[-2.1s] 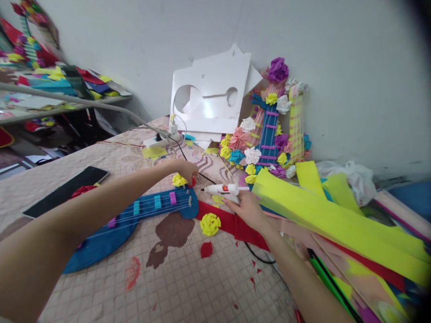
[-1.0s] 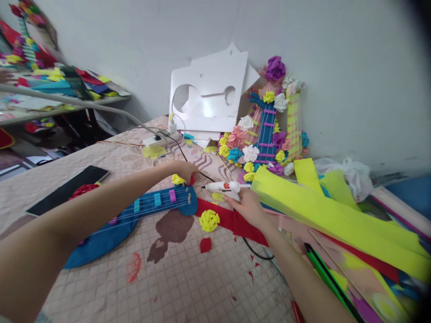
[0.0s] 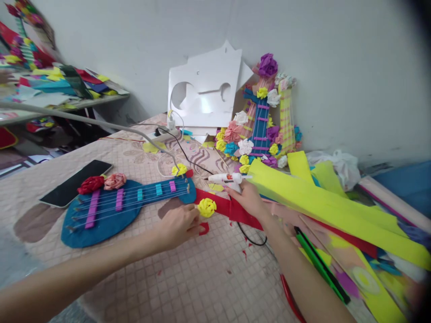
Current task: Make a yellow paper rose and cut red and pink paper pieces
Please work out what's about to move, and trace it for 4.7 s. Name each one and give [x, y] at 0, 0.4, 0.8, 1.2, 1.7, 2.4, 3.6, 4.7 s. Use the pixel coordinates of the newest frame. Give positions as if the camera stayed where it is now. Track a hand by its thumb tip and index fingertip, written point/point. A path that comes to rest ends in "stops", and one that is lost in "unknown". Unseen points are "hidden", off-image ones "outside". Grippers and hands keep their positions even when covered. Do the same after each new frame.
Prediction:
white hot glue gun: [227, 179] [219, 177] [211, 174] [207, 176] [208, 175] [216, 177] [214, 177] [220, 180]
small red paper petal: [204, 229] [204, 224] [180, 197] [179, 192] [179, 184] [196, 170] [191, 174] [194, 179]
left hand: [203, 229]/[197, 227] [202, 227]/[200, 225] [182, 200]/[179, 202] [182, 194]/[179, 196] [180, 184]/[181, 186] [193, 170]/[196, 165] [190, 169]/[196, 168] [192, 178]/[197, 178]
right hand: [227, 188]/[227, 182] [219, 186]/[220, 180] [211, 183]/[210, 176] [207, 183]/[207, 177] [209, 183]/[208, 175] [212, 185]/[213, 179] [211, 185]/[212, 179] [221, 188]/[220, 179]

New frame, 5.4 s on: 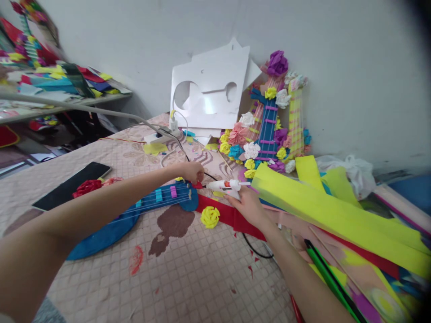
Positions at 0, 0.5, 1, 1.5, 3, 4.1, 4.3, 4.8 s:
white hot glue gun: [226, 186] [227, 185] [226, 186] [227, 186] [227, 186] [237, 186] [243, 182] [236, 188]
yellow paper rose: [210, 216] [210, 216] [210, 216] [210, 216] [210, 216] [213, 218] [203, 198] [195, 184]
left hand: [193, 184]/[200, 184] [194, 186]/[198, 185] [195, 184]/[194, 185] [195, 184]/[194, 185] [191, 183]/[192, 184] [213, 231]/[220, 210] [209, 209]/[208, 187] [188, 176]/[201, 180]
right hand: [227, 195]/[224, 185] [228, 195]/[227, 189] [227, 195]/[227, 190] [227, 195]/[227, 189] [227, 195]/[225, 188] [236, 195]/[233, 187] [240, 191]/[238, 186] [232, 199]/[227, 197]

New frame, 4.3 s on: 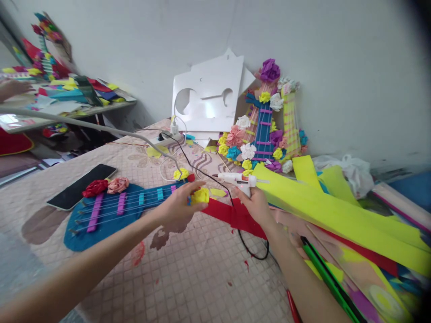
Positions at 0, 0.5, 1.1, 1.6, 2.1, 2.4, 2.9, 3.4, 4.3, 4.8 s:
white hot glue gun: [239, 180] [231, 186] [227, 189] [225, 190] [228, 188] [228, 188] [234, 182] [239, 179] stops
yellow paper rose: [201, 196] [193, 182] [193, 182] [192, 182] [193, 182] [193, 180] [195, 169] [197, 180] stops
left hand: [206, 205]/[205, 185] [187, 175]/[199, 179] [188, 174]/[198, 179] [187, 174]/[198, 178] [188, 175]/[199, 179] [189, 173]/[199, 178] [199, 176]/[199, 164] [199, 188]/[198, 178] [195, 187]/[200, 175] [195, 189]/[195, 177]
right hand: [236, 189]/[235, 185] [227, 196]/[223, 194] [224, 198]/[220, 190] [223, 199]/[218, 191] [223, 198]/[219, 190] [225, 197]/[221, 189] [231, 191]/[229, 197] [234, 189]/[236, 200] stops

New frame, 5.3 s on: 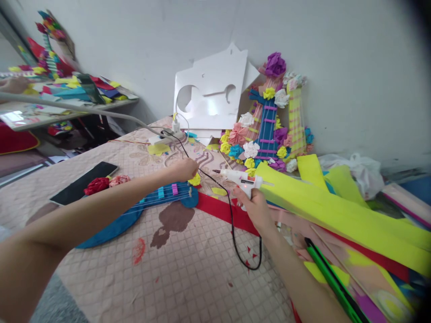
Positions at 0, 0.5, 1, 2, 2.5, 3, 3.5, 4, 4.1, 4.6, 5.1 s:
white hot glue gun: [242, 179] [242, 180] [242, 179] [241, 179] [241, 179] [241, 179] [238, 175] [240, 152] [241, 146] [229, 151] [228, 161]
yellow paper rose: [195, 179] [195, 180] [195, 180] [195, 180] [195, 181] [194, 179] [194, 179] [194, 179] [194, 179] [197, 166] [203, 153]
blue paper guitar: [131, 214] [131, 214] [131, 214] [131, 214] [131, 214] [131, 214] [131, 214] [114, 208] [114, 206] [124, 202] [147, 195]
left hand: [190, 174]/[192, 176] [186, 176]/[190, 179] [186, 177]/[189, 181] [189, 175]/[196, 178] [187, 176]/[195, 179] [193, 177]/[197, 178] [180, 201]/[181, 204] [165, 201]/[170, 183] [164, 200]/[169, 182] [173, 190]/[173, 175] [188, 179]/[187, 165]
right hand: [236, 189]/[238, 201] [236, 189]/[239, 201] [236, 189]/[239, 201] [235, 189]/[240, 203] [235, 189]/[240, 202] [235, 189]/[237, 199] [235, 185]/[234, 183] [235, 162]/[236, 164] [237, 155]/[238, 157] [226, 159]/[227, 159] [225, 167]/[227, 166]

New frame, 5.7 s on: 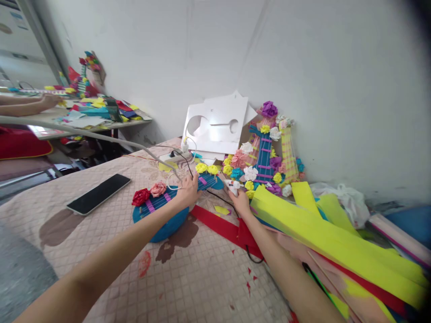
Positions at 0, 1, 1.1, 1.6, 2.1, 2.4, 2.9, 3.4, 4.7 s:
red and yellow handled scissors: [293, 316] [293, 316] [293, 316] [293, 316] [293, 316] [293, 316] outside [301, 321] [290, 287]
right hand: [229, 192]/[230, 190] [232, 199]/[235, 190] [234, 199]/[238, 190] [279, 259]/[272, 257] [326, 288]/[321, 288] [319, 310]/[326, 322] outside outside [290, 290]/[302, 269]

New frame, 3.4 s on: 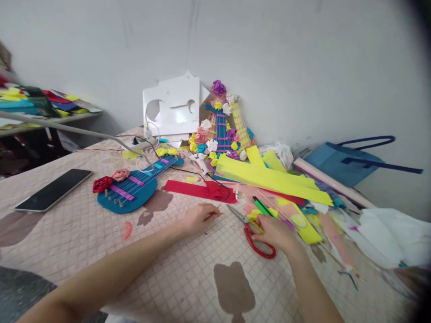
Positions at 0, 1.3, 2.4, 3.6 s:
red and yellow handled scissors: [251, 228] [242, 210] [244, 210] [245, 211]
left hand: [216, 216]/[221, 218] [214, 211]/[217, 212] [213, 212]/[217, 214] [210, 213]/[219, 205]
right hand: [255, 236]/[259, 229] [243, 213]/[249, 198] [246, 210]/[250, 199] [274, 199]/[275, 200]

